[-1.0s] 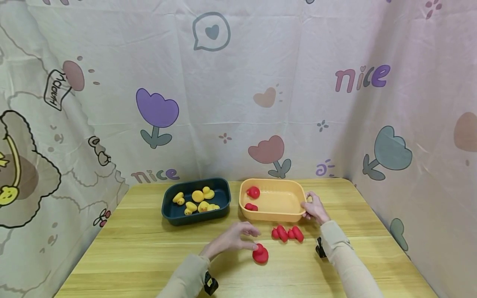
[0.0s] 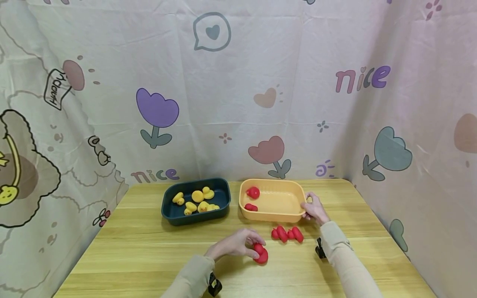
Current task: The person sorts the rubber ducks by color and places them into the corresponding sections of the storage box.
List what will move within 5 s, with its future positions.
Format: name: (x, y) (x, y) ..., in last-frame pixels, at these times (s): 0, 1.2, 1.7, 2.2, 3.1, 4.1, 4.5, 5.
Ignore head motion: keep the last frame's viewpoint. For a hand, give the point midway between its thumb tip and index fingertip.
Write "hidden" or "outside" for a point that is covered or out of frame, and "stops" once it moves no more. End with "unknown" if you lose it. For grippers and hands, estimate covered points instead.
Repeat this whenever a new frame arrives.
red rubber duck: (261, 254) (262, 251) (261, 242) (258, 230) (255, 214) (264, 202) (267, 200) (269, 197)
left hand: (258, 254) (259, 250) (258, 242) (255, 230) (252, 213) (260, 200) (263, 198) (265, 195)

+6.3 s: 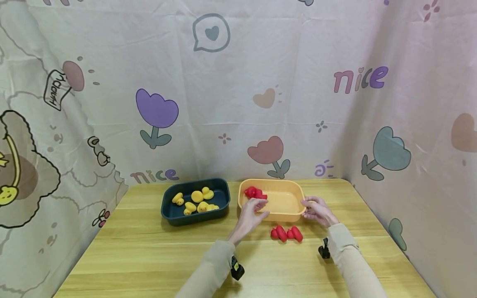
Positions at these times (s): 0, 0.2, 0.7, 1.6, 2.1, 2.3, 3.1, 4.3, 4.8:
red rubber duck: (279, 233) (279, 233) (279, 233) (279, 233) (279, 234) (279, 234) (280, 232) (275, 215) (273, 208)
left hand: (265, 209) (266, 215) (270, 229) (278, 238) (276, 238) (276, 238) (277, 234) (269, 216) (268, 207)

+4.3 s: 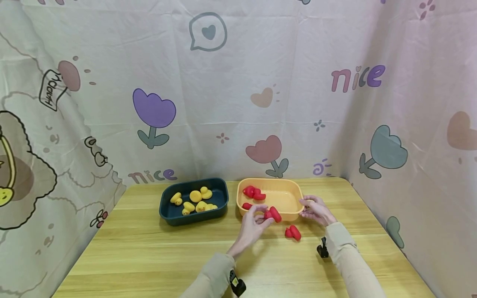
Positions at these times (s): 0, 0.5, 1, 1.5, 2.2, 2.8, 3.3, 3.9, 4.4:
red rubber duck: (273, 214) (271, 207) (269, 200) (269, 200) (269, 208) stops
left hand: (268, 215) (267, 207) (264, 199) (265, 199) (265, 201) (267, 208) (273, 216) (279, 224) (288, 231)

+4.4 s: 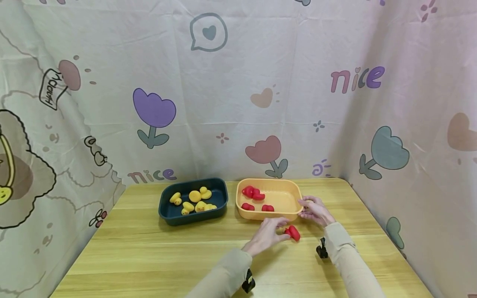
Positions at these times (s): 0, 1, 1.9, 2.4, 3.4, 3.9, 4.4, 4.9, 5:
red rubber duck: (293, 233) (293, 233) (292, 233) (291, 232) (287, 225) (285, 217) (280, 209) (279, 200) (280, 199)
left hand: (287, 232) (289, 234) (288, 236) (287, 233) (283, 227) (281, 219) (276, 208) (276, 199) (277, 199)

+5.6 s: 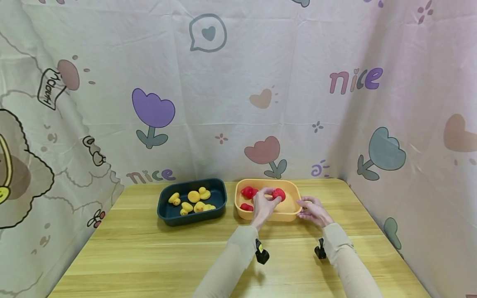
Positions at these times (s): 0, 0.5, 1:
left hand: (275, 195) (271, 195) (256, 197)

